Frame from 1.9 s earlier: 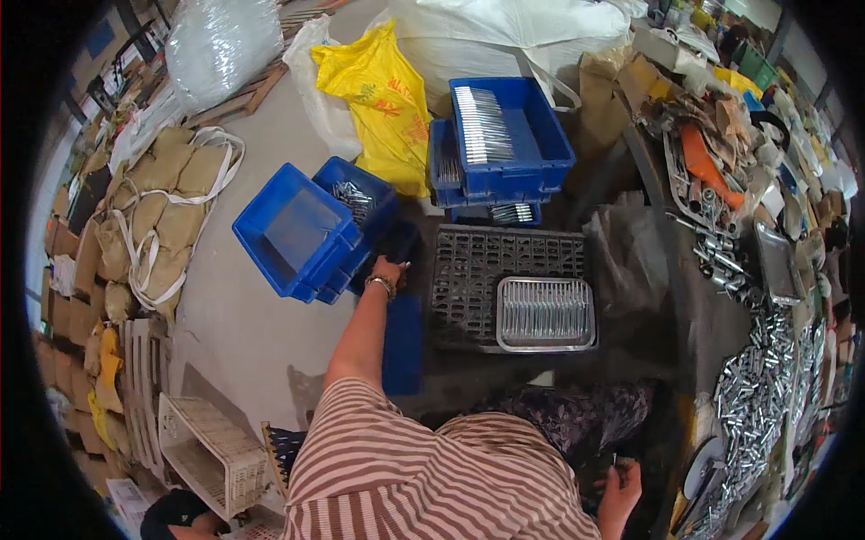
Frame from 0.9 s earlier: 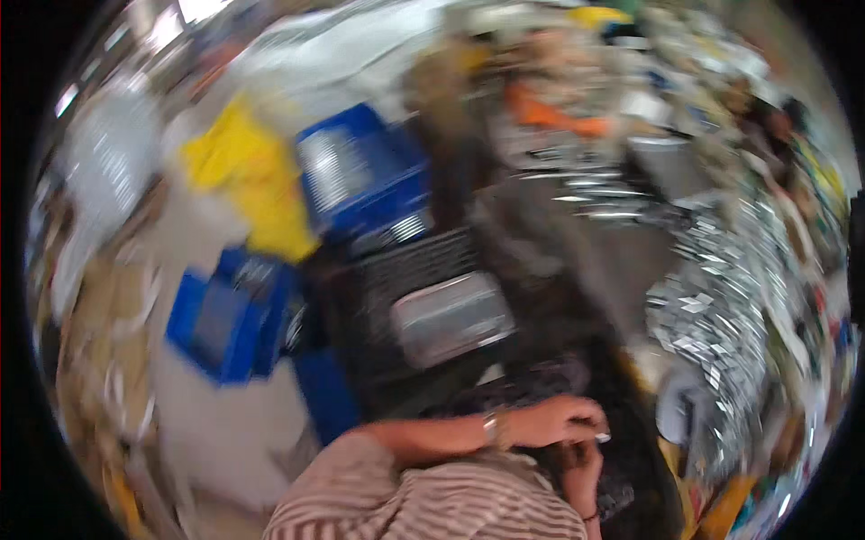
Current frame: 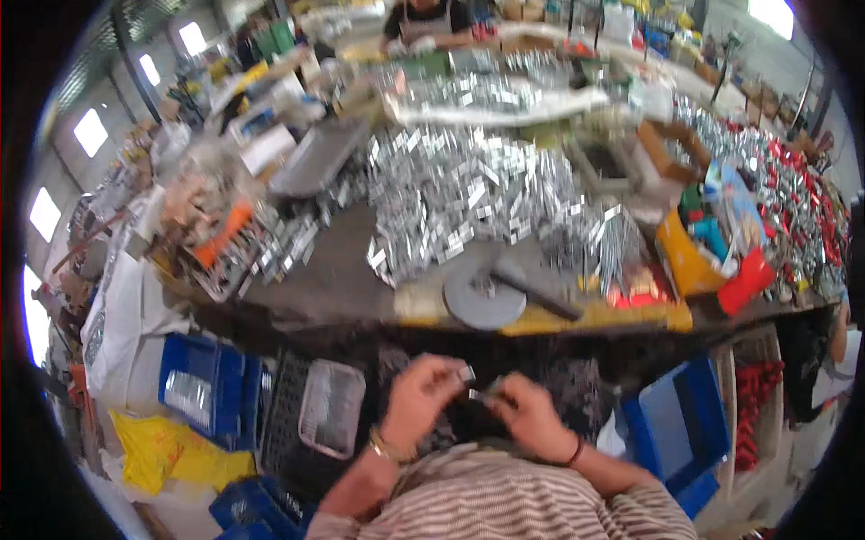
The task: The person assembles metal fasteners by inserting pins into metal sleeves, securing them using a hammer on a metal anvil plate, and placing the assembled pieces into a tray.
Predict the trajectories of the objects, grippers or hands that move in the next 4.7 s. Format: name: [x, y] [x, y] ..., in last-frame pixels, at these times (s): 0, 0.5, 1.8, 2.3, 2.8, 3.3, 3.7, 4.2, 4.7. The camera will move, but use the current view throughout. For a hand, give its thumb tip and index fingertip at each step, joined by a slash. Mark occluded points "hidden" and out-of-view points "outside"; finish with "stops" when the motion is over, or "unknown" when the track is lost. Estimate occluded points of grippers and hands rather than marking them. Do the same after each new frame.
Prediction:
silver metal sleeve: [465, 374] [469, 316] stops
thin metal rod: [481, 396] [491, 315] [503, 318] hidden hidden hidden [501, 315] [491, 311] [499, 312]
left hand: [462, 381]/[462, 369] [461, 320]/[460, 311] stops
right hand: [490, 402]/[493, 394] [511, 319]/[509, 314] [544, 272]/[546, 264] [492, 314]/[492, 303] [489, 316]/[488, 306] [488, 319]/[486, 313] [529, 300]/[522, 278] [540, 325]/[520, 304] [537, 317]/[524, 300]

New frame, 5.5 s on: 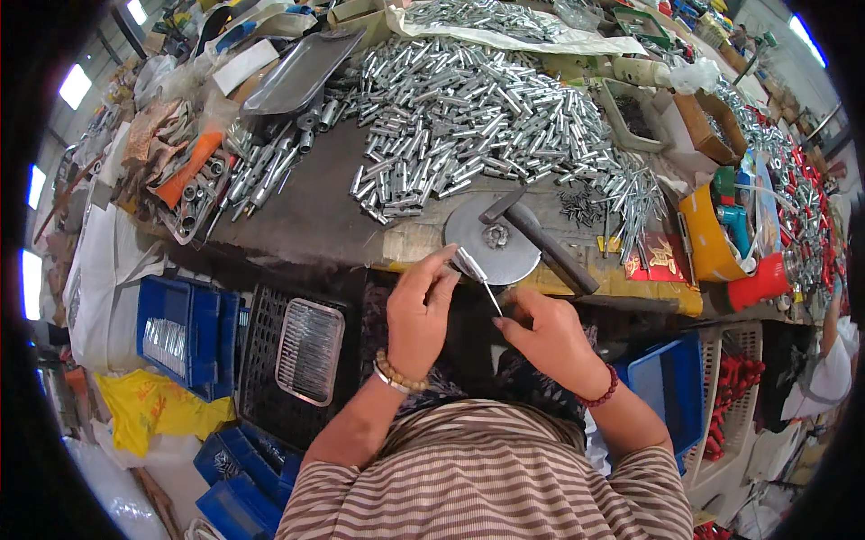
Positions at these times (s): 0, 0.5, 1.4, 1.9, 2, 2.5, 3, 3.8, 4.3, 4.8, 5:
silver metal sleeve: [469, 262] [444, 271] hidden hidden hidden hidden hidden hidden hidden hidden hidden
thin metal rod: [492, 298] [465, 322] hidden hidden hidden hidden hidden hidden hidden hidden hidden
silver metal sleeve: hidden hidden hidden [384, 220] [384, 220] [363, 207] [405, 228] [471, 262] stops
thin metal rod: hidden hidden hidden hidden hidden [618, 251] [578, 256] [503, 266] [500, 265] [509, 268] [513, 267]
left hand: [460, 283]/[455, 253] [449, 296]/[423, 263] [295, 333]/[283, 333] [318, 257]/[302, 247] [361, 230]/[345, 211] [352, 214]/[350, 207] [472, 271]/[480, 258] [462, 268]/[462, 255] stops
right hand: [501, 323]/[513, 309] [479, 335]/[476, 312] [532, 271]/[530, 241] [516, 287]/[511, 260] [517, 290]/[512, 269] [613, 268]/[618, 251] [613, 247]/[615, 236] [534, 276]/[530, 270] [529, 274]/[521, 268] [587, 237]/[590, 229] [579, 232]/[580, 227]

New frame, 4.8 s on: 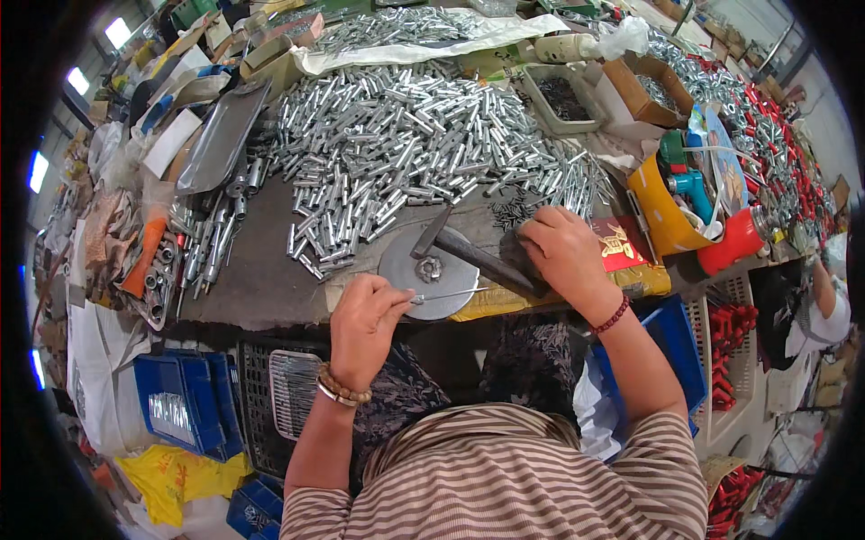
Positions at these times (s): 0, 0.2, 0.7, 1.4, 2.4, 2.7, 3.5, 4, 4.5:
hammer with dark handle: [476, 258] [476, 258] [476, 258] [476, 258] [466, 295] [478, 263] [523, 245] stops
right hand: [531, 242]/[531, 235] [523, 238]/[522, 234] [440, 290]/[438, 281] [440, 293]/[431, 285] [494, 316]/[468, 298] [503, 288]/[496, 251] [456, 207]/[437, 197] [475, 292]/[473, 282] [466, 296]/[464, 290]

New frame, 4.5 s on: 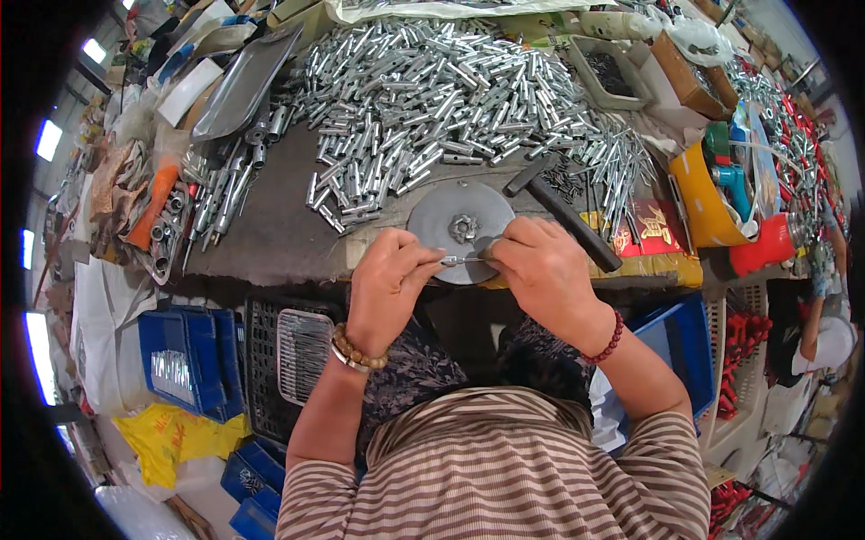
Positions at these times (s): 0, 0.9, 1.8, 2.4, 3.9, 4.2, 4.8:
silver metal sleeve: [449, 261] [448, 259] [447, 254] [442, 266] [481, 210] hidden hidden
thin metal rod: [480, 261] [475, 257] [490, 253] [484, 264] [510, 220] hidden hidden
left hand: [433, 267]/[438, 251] [435, 265]/[436, 251] [431, 261]/[438, 247] [429, 272]/[432, 259] [487, 222]/[474, 221] [491, 215]/[485, 212] [488, 216]/[484, 210]
right hand: [499, 263]/[498, 257] [496, 256]/[496, 248] [482, 359]/[476, 347] [454, 376]/[450, 362] [589, 146]/[586, 120] [531, 182]/[525, 143] [532, 196]/[516, 159]

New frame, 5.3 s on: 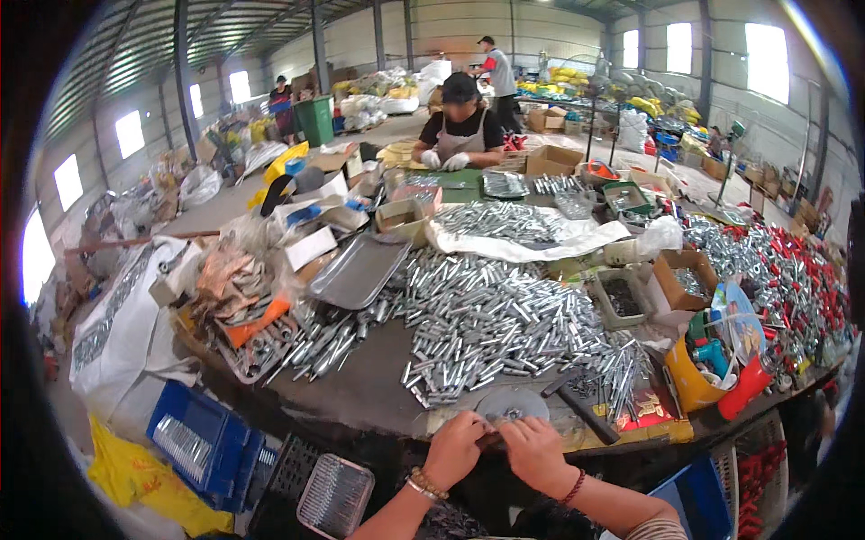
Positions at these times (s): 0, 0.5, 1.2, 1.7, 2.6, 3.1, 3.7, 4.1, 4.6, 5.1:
hammer with dark handle: [581, 408] [581, 408] [581, 408] [564, 416] [528, 432] [542, 422] [543, 410] stops
silver metal sleeve: hidden hidden [489, 429] [494, 437] [492, 430] [499, 438] [494, 428] [487, 441] [364, 477] hidden
thin metal rod: hidden hidden [519, 431] [518, 438] [523, 438] [526, 438] [513, 454] [499, 474] [387, 498] hidden
left hand: [491, 437]/[485, 431] [486, 435]/[479, 428] [486, 433]/[484, 429] [485, 440]/[484, 433] [482, 436]/[486, 428] [493, 440]/[490, 435] [481, 436]/[480, 408] [484, 453]/[468, 430] [371, 483]/[357, 475] [329, 479]/[321, 478]
right hand: [509, 440]/[504, 432] [500, 438]/[496, 427] [549, 415]/[548, 400] [576, 417]/[577, 393] [550, 452]/[534, 440] [551, 437]/[540, 420] [522, 470]/[525, 458] [501, 491]/[500, 483] [547, 434]/[544, 417] [548, 437]/[545, 422]

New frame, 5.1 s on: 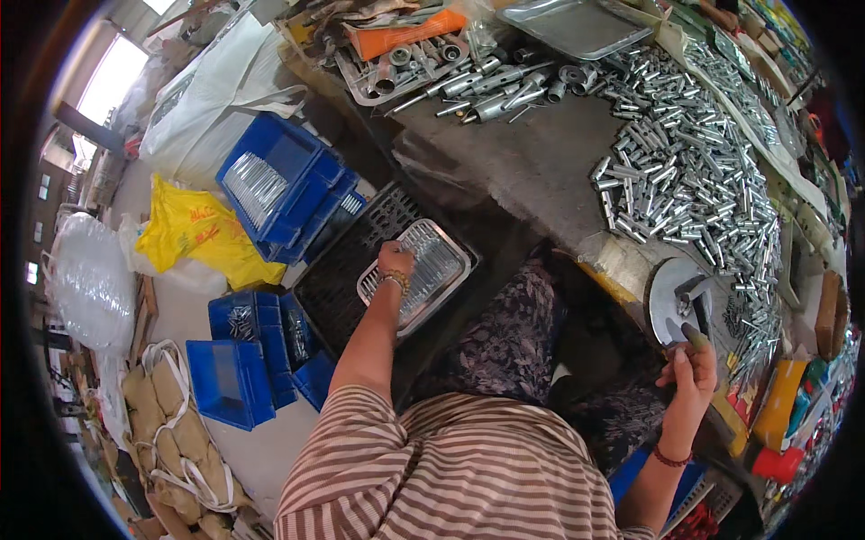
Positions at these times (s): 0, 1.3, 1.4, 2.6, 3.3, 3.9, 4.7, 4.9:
silver metal sleeve: hidden [574, 187] [587, 195] [643, 308] [643, 309] [646, 313] stops
left hand: [412, 248]/[402, 244] [566, 193]/[565, 172] [571, 199]/[574, 174] [637, 310]/[643, 301] stops
right hand: [681, 352]/[686, 332] [736, 352]/[748, 342] [730, 339]/[747, 330] [671, 352]/[678, 345] [670, 346]/[678, 344] [675, 339]/[678, 334] [701, 326]/[706, 318] [666, 328]/[678, 322]

